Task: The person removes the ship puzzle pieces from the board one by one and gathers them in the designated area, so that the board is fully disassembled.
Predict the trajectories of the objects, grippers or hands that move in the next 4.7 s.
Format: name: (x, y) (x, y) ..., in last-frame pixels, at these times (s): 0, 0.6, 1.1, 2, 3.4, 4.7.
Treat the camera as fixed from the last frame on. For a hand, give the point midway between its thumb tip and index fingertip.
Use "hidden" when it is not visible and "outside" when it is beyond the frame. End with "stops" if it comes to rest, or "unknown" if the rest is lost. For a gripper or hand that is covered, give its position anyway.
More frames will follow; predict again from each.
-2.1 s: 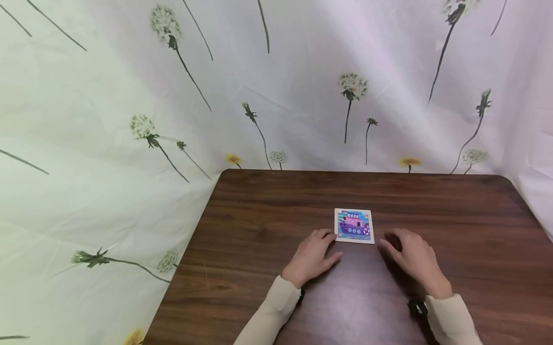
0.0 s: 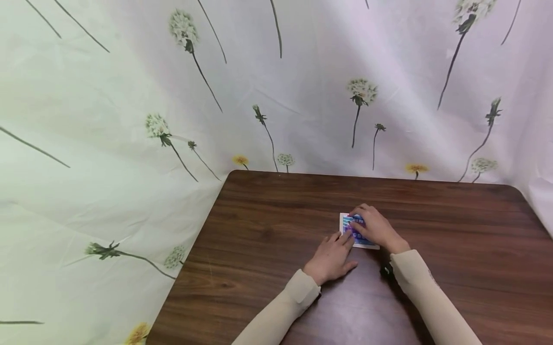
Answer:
teal and white corner puzzle piece: (346, 219) (348, 220) (356, 215) (380, 222) hidden hidden
right hand: (339, 220) (340, 219) (349, 213) (370, 218) (345, 217) (335, 222)

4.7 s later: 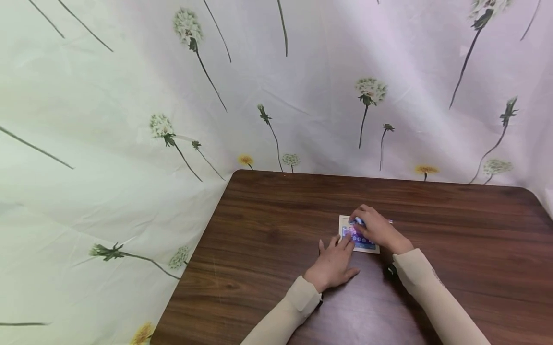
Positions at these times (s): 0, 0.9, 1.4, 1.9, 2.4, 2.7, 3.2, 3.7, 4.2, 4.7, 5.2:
blue and pink puzzle piece with ship windows: (358, 220) (357, 221) (357, 221) (356, 221) (359, 222) (360, 223) (359, 223) (358, 223) (357, 222) (367, 218) (385, 216)
right hand: (341, 224) (341, 222) (343, 220) (345, 222) (348, 226) (348, 226) (347, 223) (348, 223) (347, 221) (355, 218) (374, 214)

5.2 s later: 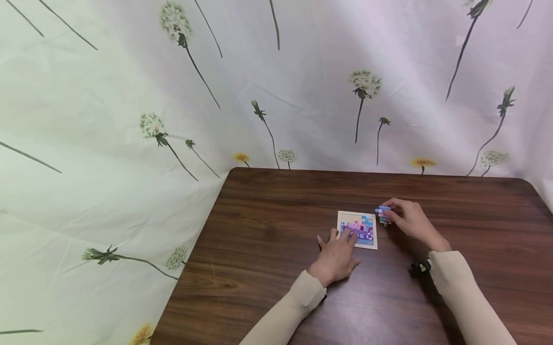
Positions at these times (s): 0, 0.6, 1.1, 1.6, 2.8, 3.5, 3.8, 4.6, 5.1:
blue and pink puzzle piece with ship windows: (383, 211) (398, 214) (402, 219) stops
right hand: (372, 210) (387, 212) (391, 216) (394, 217) (390, 213) (357, 218) (352, 220) stops

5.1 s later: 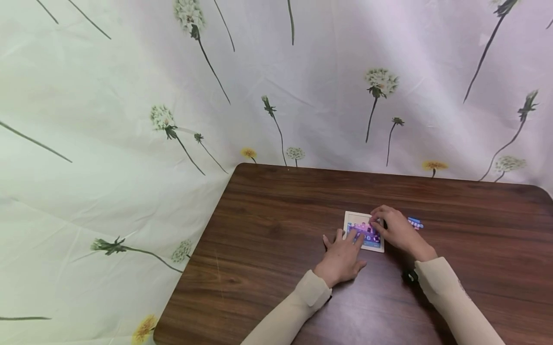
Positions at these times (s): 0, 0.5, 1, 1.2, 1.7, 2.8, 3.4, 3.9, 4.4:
light blue corner puzzle piece: (375, 221) (375, 221) (376, 221) (376, 221) (376, 221) (376, 221) (377, 223) (382, 218) (397, 216)
right hand: (360, 223) (360, 225) (362, 226) (361, 222) (361, 221) (363, 223) (364, 225) (369, 221) (384, 216)

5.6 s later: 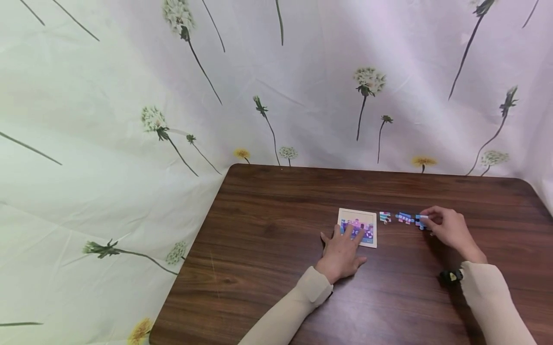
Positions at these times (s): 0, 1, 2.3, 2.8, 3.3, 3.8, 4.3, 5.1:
left hand: (354, 244) (352, 246) (348, 251) stops
right hand: (409, 216) (406, 215) (345, 215) (343, 217) (341, 221) (341, 222) (340, 223) (348, 220)

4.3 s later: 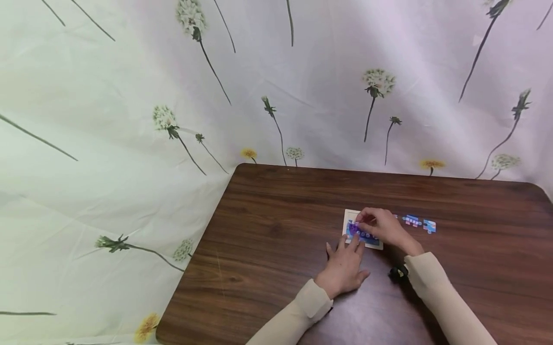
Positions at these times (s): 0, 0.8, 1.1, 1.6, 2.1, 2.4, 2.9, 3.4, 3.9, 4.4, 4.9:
purple and blue edge puzzle piece: (353, 228) (361, 221) (371, 222) (380, 225) (390, 230) (392, 232) (393, 233) (393, 233) (392, 234) (392, 234) hidden
right hand: (346, 224) (355, 221) (365, 219) (371, 220) (381, 225) (384, 228) (382, 232) (382, 231) (380, 222) (369, 218) (361, 218)

